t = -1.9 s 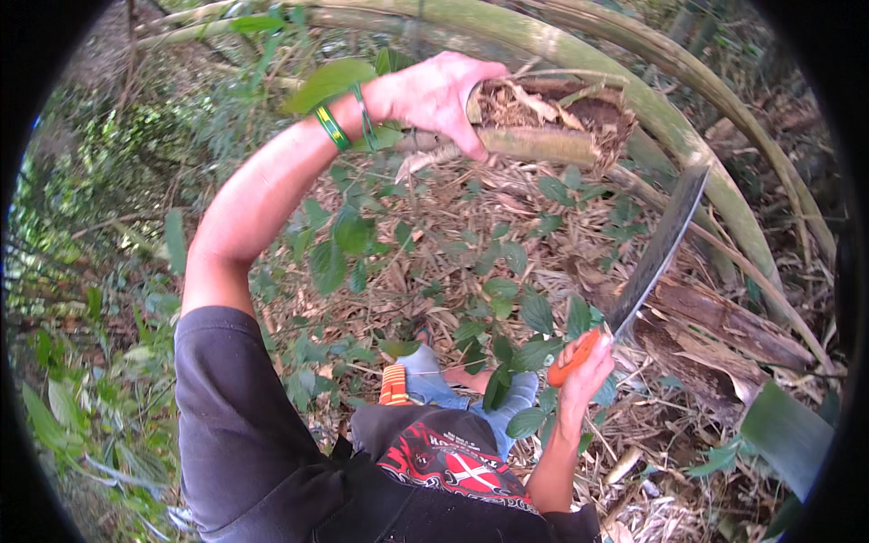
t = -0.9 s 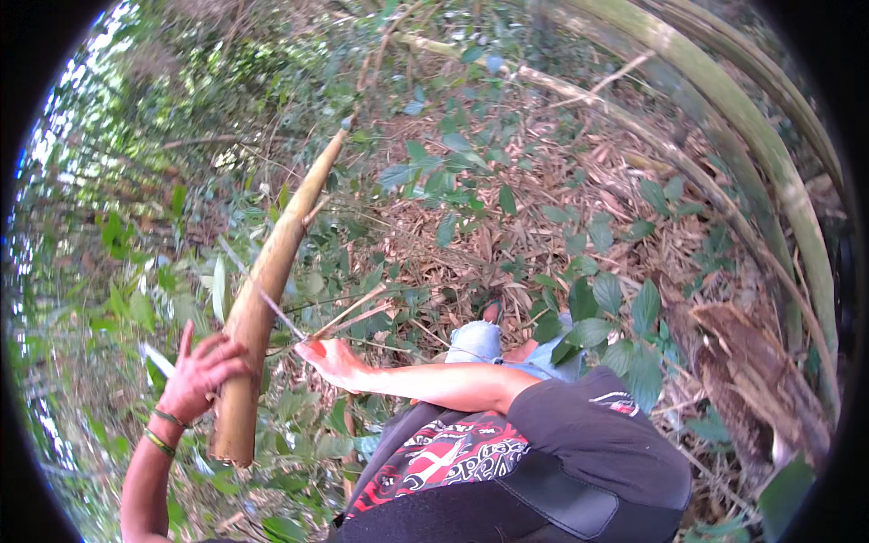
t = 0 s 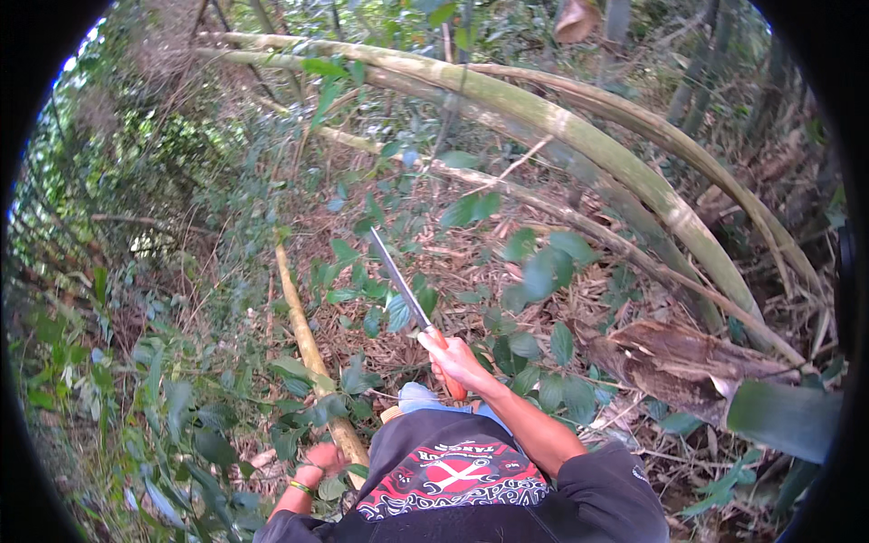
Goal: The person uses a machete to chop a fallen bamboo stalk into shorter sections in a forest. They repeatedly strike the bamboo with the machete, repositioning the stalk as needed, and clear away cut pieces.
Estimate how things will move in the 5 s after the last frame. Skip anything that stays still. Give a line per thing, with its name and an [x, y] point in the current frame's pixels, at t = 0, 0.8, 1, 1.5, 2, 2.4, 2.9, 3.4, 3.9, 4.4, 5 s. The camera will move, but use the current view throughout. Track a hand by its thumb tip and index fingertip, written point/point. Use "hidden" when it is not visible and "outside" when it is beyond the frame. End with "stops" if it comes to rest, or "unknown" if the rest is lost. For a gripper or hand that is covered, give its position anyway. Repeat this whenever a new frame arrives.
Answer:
machete with orange handle: [414, 307] [529, 108] [562, 146] [536, 123] [571, 179] [503, 175] [495, 282] [478, 258] [537, 302] [672, 298] [692, 293]
left hand: [351, 463]/[337, 461] [441, 327]/[433, 305] [399, 358]/[391, 343] [419, 347]/[415, 332] [391, 373]/[386, 364] [412, 327]/[407, 315] [435, 379]/[420, 370] [403, 365]/[392, 362] [410, 355]/[404, 346] [446, 362]/[447, 347] [414, 358]/[412, 348]
right hand: [422, 337]/[432, 356] [564, 148]/[585, 160] [585, 167]/[608, 180] [552, 143]/[569, 150] [585, 192]/[612, 206] [514, 202]/[517, 231] [492, 306]/[498, 321] [477, 288]/[482, 297] [515, 337]/[512, 349] [641, 300]/[626, 307] [664, 286]/[651, 296]

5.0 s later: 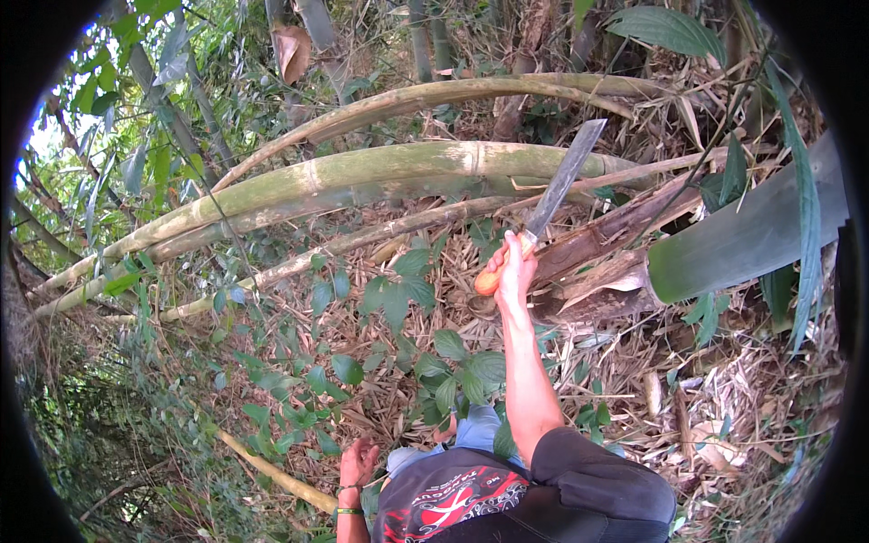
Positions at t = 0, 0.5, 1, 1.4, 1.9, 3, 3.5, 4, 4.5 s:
machete with orange handle: [543, 213] [497, 226] [701, 20] [466, 194] [635, 48] [485, 175] [455, 219] [645, 97] [575, 40]
left hand: [377, 449]/[370, 442] [388, 443]/[378, 435] [362, 459]/[354, 453] [389, 448]/[380, 441] [351, 463]/[343, 458] [373, 450]/[364, 441] [375, 453]/[364, 443] [363, 471]/[353, 463] [370, 448]/[359, 437]
right hand: [512, 231]/[509, 248] [473, 260]/[477, 272] [596, 25]/[589, 53] [452, 235]/[454, 240] [538, 86]/[536, 111] [478, 216]/[481, 220] [448, 254]/[449, 254] [514, 127]/[514, 132] [520, 104]/[525, 116]

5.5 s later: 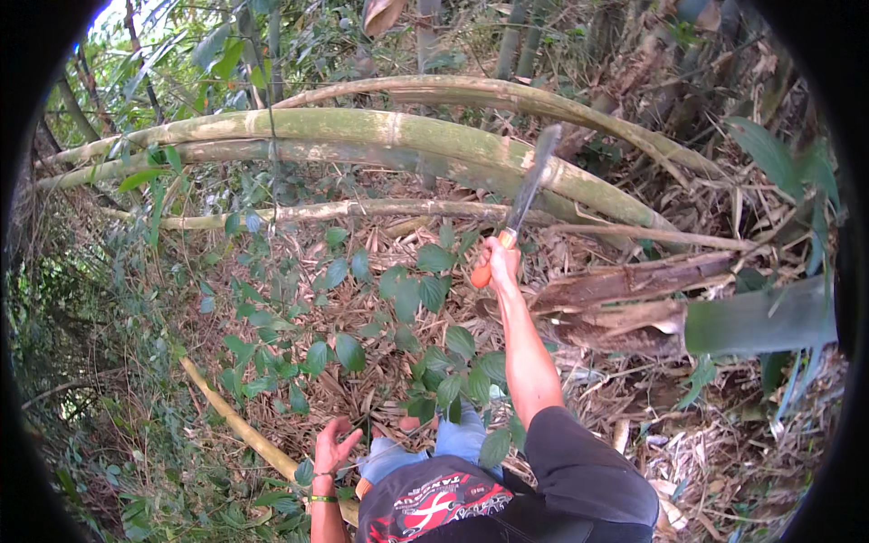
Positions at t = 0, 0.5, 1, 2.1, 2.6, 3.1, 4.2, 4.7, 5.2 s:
machete with orange handle: [519, 208] [705, 219] [698, 135] [511, 225] [723, 208] [614, 169] [511, 199] [518, 199] [526, 208]
left hand: [357, 431]/[344, 417] [351, 432]/[338, 420] [359, 423]/[348, 409] [360, 429]/[347, 415] [330, 441]/[317, 429] [346, 431]/[336, 418] [364, 437]/[352, 424] [397, 414]/[383, 392] [388, 420]/[374, 403]
right hand: [490, 238]/[489, 242] [606, 180]/[604, 180] [629, 157]/[629, 172] [483, 262]/[490, 268] [692, 232]/[645, 197] [607, 205]/[573, 218] [517, 220]/[491, 237] [519, 214]/[499, 233] [520, 227]/[500, 247]

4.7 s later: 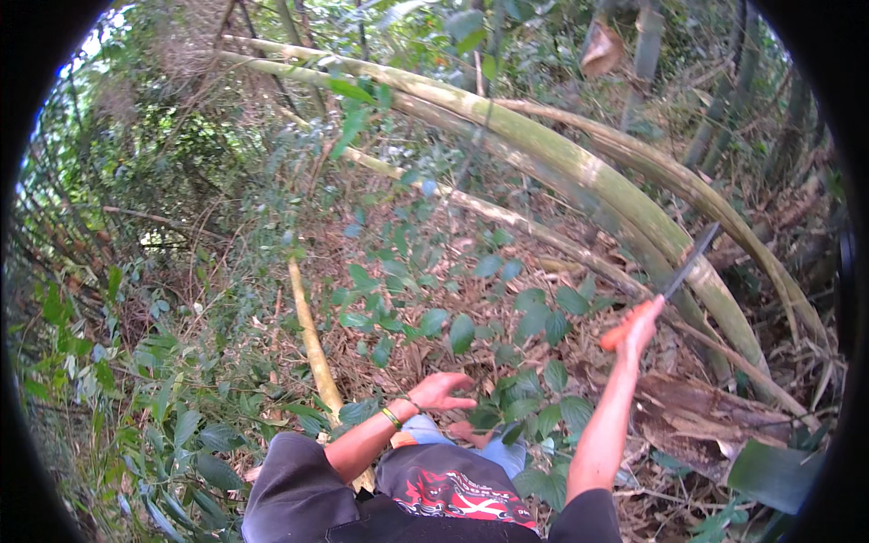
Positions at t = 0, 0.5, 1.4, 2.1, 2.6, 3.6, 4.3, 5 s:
machete with orange handle: [668, 288] [670, 299] [670, 292] [657, 315] [794, 354] [691, 292] [714, 288] [670, 297]
left hand: [472, 408]/[472, 384] [460, 409]/[457, 389] [436, 413]/[431, 397] [428, 412]/[424, 397] [413, 409]/[409, 395] [422, 409]/[417, 395] [425, 406]/[421, 392] [432, 409]/[428, 394]
right hand: [663, 301]/[640, 309] [658, 313]/[635, 322] [669, 304]/[642, 316] [646, 326]/[633, 329] [759, 340]/[732, 316] [690, 311]/[662, 325] [703, 314]/[671, 324] [669, 314]/[642, 325]

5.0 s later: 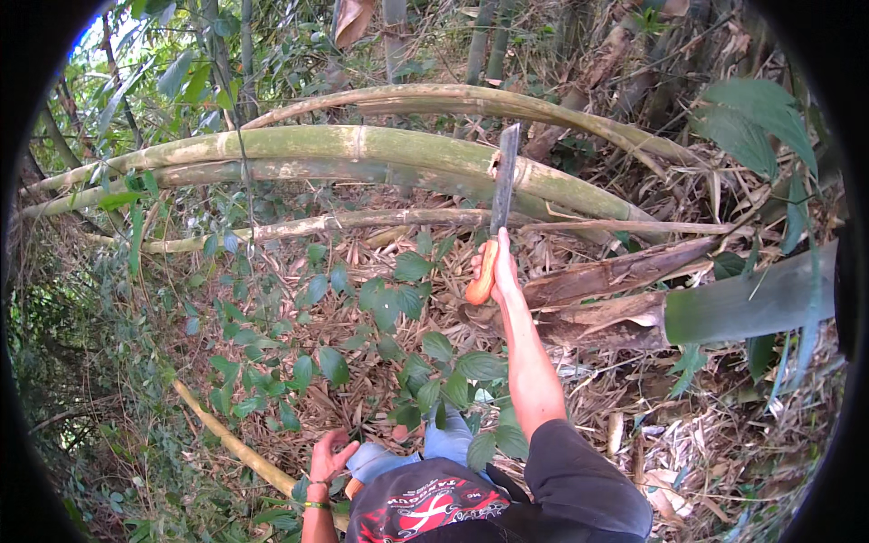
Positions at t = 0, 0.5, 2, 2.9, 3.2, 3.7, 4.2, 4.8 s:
machete with orange handle: [498, 213] [661, 201] [753, 163] [507, 209] [606, 136] [501, 211] [504, 202] [640, 194]
right hand: [507, 229]/[486, 254] [639, 220]/[592, 193] [748, 198]/[678, 158] [549, 223]/[517, 230] [600, 176]/[562, 194] [509, 222]/[489, 249] [552, 218]/[524, 217] [604, 221]/[563, 201]

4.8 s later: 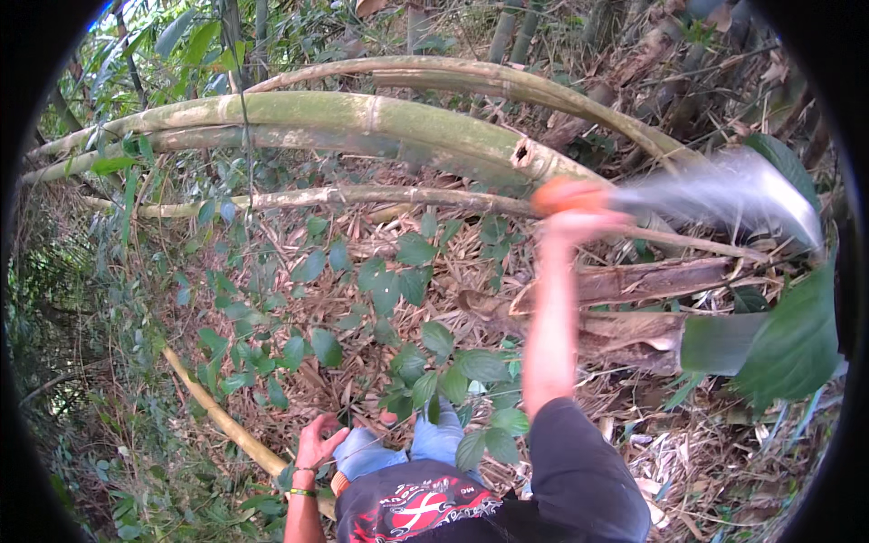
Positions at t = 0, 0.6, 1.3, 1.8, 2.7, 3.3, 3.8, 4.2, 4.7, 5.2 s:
machete with orange handle: [665, 198] [775, 177] [784, 201] [601, 140] [514, 201] [621, 107] [509, 199] [724, 64] [512, 185] [637, 184]
left hand: [346, 433]/[334, 418] [347, 426]/[336, 413] [347, 431]/[336, 416] [350, 424]/[338, 409] [343, 420]/[332, 406] [374, 404]/[363, 385] [366, 421]/[353, 401] [360, 420]/[347, 401] [359, 428]/[345, 409] [366, 422]/[351, 402]
right hand: [626, 222]/[583, 195] [745, 208]/[674, 152] [751, 228]/[685, 160] [605, 188]/[566, 208] [512, 220]/[498, 240] [594, 167]/[565, 189] [498, 215]/[493, 244] [677, 109]/[599, 89] [513, 201]/[502, 226] [583, 208]/[546, 193]

